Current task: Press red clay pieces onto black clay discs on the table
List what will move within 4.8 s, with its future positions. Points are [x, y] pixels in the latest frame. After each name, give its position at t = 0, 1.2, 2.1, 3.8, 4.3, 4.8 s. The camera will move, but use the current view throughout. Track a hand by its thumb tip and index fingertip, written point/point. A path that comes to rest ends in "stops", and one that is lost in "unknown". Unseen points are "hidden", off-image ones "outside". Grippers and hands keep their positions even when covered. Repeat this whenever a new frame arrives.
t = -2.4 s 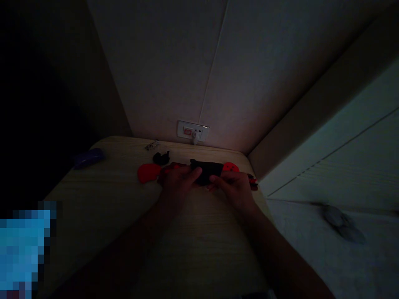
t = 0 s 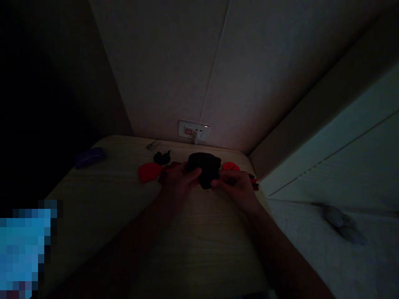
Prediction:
large black clay disc: [205, 169] [203, 173] [217, 164] [198, 180] [199, 182] [194, 182]
left hand: [203, 168]/[201, 165] [201, 167]/[196, 158] [185, 157]/[198, 153] unknown
right hand: [210, 182]/[211, 185] [213, 176]/[216, 180] [218, 174]/[215, 164] [212, 155]/[188, 147] [217, 160]/[185, 152] [207, 162]/[189, 150]

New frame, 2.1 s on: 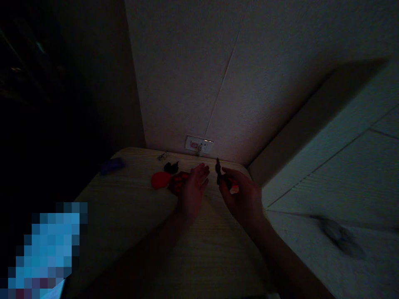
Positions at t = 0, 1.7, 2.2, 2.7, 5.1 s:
large black clay disc: [220, 174] [204, 187] [205, 190] [201, 189] hidden
right hand: [221, 182]/[219, 174] [216, 166]/[196, 159] [220, 170]/[193, 163] [212, 172]/[196, 162] [171, 202]/[181, 163]

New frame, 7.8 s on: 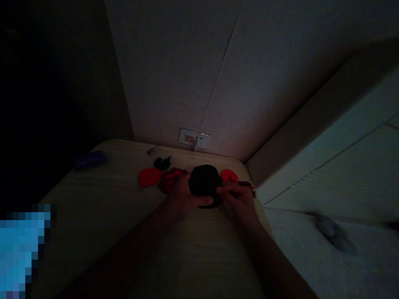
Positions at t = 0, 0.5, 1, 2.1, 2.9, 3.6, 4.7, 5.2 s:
large black clay disc: [205, 184] [205, 182] [206, 183] [205, 182] [205, 183] [207, 183] [214, 179] [214, 184]
left hand: [214, 202]/[206, 178] [212, 196]/[207, 175] [210, 195]/[207, 176] [211, 192]/[206, 177] [212, 191]/[205, 176] [213, 188]/[207, 177] [215, 195]/[211, 180] [215, 198]/[213, 188]
right hand: [216, 189]/[219, 197] [210, 196]/[217, 200] [210, 194]/[217, 203] [214, 196]/[216, 202] [215, 198]/[215, 202] [212, 195]/[218, 202] [212, 197]/[212, 197] [212, 198]/[213, 203]

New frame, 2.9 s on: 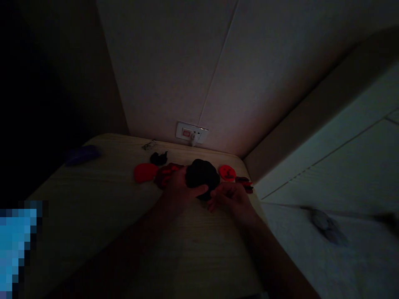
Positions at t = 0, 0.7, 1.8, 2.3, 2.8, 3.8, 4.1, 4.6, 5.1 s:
large black clay disc: [202, 178] [204, 179] [211, 174] [212, 179] [212, 177] [210, 185] [210, 189] [205, 179] [212, 177]
left hand: [210, 186]/[202, 172] [210, 183]/[205, 172] [213, 190]/[208, 176] [212, 193]/[210, 183] [213, 192]/[211, 180] [210, 181]/[208, 180] [208, 177]/[207, 177] [201, 168]/[197, 167] [192, 163]/[193, 161]
right hand: [212, 193]/[213, 197] [209, 190]/[215, 197] [209, 192]/[210, 193] [209, 193]/[210, 198] [211, 191]/[212, 194] [222, 179]/[219, 185] [217, 182]/[215, 182] [215, 187]/[215, 179] [218, 177]/[218, 175]

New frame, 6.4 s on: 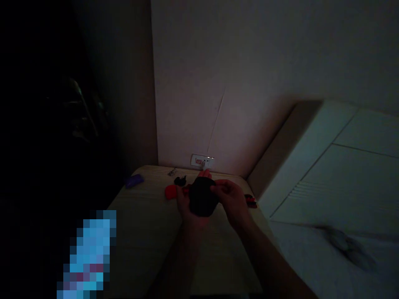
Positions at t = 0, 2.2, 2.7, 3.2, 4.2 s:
left hand: [179, 181]/[202, 170] [185, 193]/[199, 185] unknown
right hand: [211, 186]/[213, 184] [186, 198]/[194, 183] [183, 198]/[182, 183] [178, 203]/[184, 184] [177, 205]/[188, 184]

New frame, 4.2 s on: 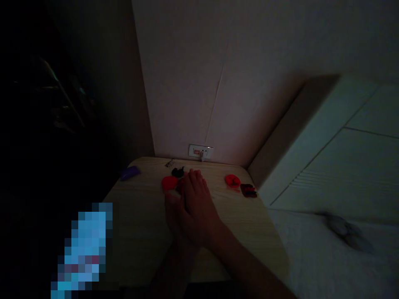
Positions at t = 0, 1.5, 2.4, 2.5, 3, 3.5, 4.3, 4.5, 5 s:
large black clay disc: hidden [218, 197] [189, 205] [190, 202] [186, 203] [182, 204] [190, 209] [187, 207] [205, 210]
left hand: [168, 189]/[188, 172] [197, 179]/[194, 173] [169, 186]/[185, 176] [170, 187]/[188, 176] [170, 195]/[182, 177] [172, 189]/[189, 175] [159, 191]/[185, 177] [165, 188]/[183, 174] [195, 197]/[188, 186]
right hand: [170, 198]/[183, 175] [235, 187]/[209, 172] [195, 191]/[200, 184] [198, 192]/[207, 178] [169, 206]/[175, 185] [173, 206]/[175, 180] [204, 191]/[208, 177] [195, 210]/[198, 218] [210, 209]/[206, 210]

